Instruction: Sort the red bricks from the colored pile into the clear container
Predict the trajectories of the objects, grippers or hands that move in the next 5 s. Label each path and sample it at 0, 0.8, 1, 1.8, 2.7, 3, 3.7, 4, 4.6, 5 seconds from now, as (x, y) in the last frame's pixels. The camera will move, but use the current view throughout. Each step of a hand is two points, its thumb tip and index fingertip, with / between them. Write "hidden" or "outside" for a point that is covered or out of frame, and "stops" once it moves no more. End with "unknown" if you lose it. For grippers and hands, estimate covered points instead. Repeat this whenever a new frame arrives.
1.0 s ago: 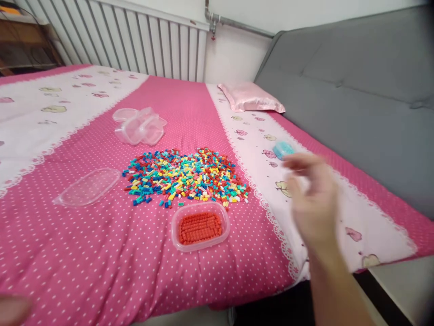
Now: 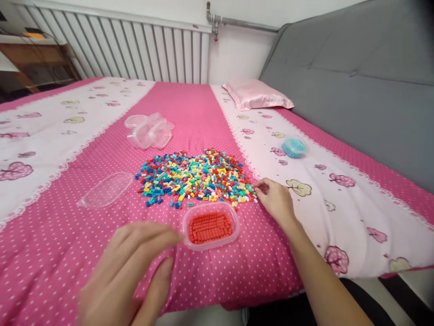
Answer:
small red brick: (256, 187) (227, 216) (229, 216) (229, 215) (230, 214) (230, 213) (228, 214) hidden hidden hidden
right hand: (258, 188)/(255, 187) (230, 217)/(222, 221) (230, 218)/(222, 222) (230, 214)/(222, 219) (228, 211)/(224, 217) (228, 211)/(224, 219) (228, 211)/(224, 217) (229, 218)/(224, 224) (233, 218)/(220, 223) (264, 190)/(256, 186)

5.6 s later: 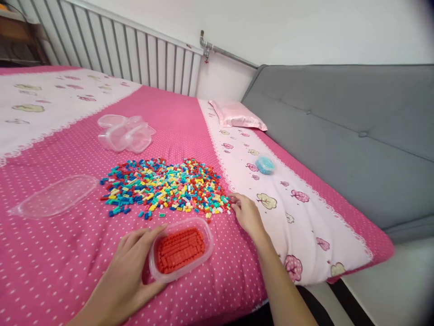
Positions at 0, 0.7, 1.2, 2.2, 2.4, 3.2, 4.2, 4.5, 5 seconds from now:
small red brick: (230, 200) (231, 203) (210, 211) (191, 234) (193, 232) (198, 234) (199, 238) (198, 238) (195, 238)
left hand: (165, 264)/(165, 230) (167, 268)/(167, 232) (170, 269)/(167, 231) (171, 268)/(167, 231) (169, 267)/(167, 231) (172, 270)/(168, 232) (173, 273)/(170, 234) (175, 278)/(172, 237) (178, 281)/(174, 238)
right hand: (236, 205)/(228, 196) (234, 204)/(233, 203) (211, 213)/(208, 212) (194, 232)/(189, 239) (197, 231)/(192, 238) (206, 231)/(198, 238) (208, 231)/(199, 240) (206, 235)/(197, 243) (203, 233)/(198, 242)

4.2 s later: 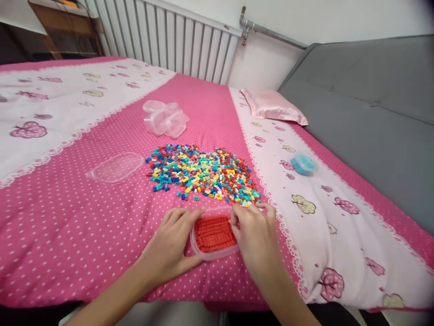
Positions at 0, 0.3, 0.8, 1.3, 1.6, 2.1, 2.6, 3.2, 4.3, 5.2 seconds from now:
left hand: (206, 248)/(206, 214) (208, 253)/(208, 216) (212, 257)/(209, 218) (211, 258)/(207, 218) (211, 257)/(208, 218) (210, 257)/(207, 218) (209, 256)/(208, 219) (209, 255)/(209, 219) (207, 253)/(204, 218) (207, 252)/(204, 216)
right hand: (240, 218)/(232, 225) (238, 221)/(230, 228) (236, 219)/(231, 226) (238, 218)/(234, 224) (237, 216)/(234, 223) (240, 220)/(236, 226) (240, 219)/(235, 227) (243, 216)/(235, 229) (266, 200)/(260, 197) (260, 206)/(256, 203)

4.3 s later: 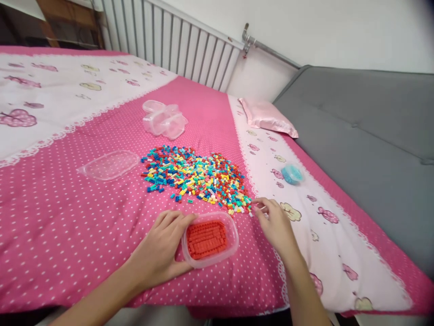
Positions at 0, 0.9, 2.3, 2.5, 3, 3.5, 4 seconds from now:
small red brick: hidden (247, 209) (191, 234) (191, 234) (191, 241) (191, 239) (190, 237)
right hand: (258, 206)/(252, 203) (252, 212)/(247, 209) (196, 237)/(192, 240) (197, 238)/(190, 242) (199, 249)/(193, 242) (197, 244)/(193, 238) (197, 241)/(190, 237)

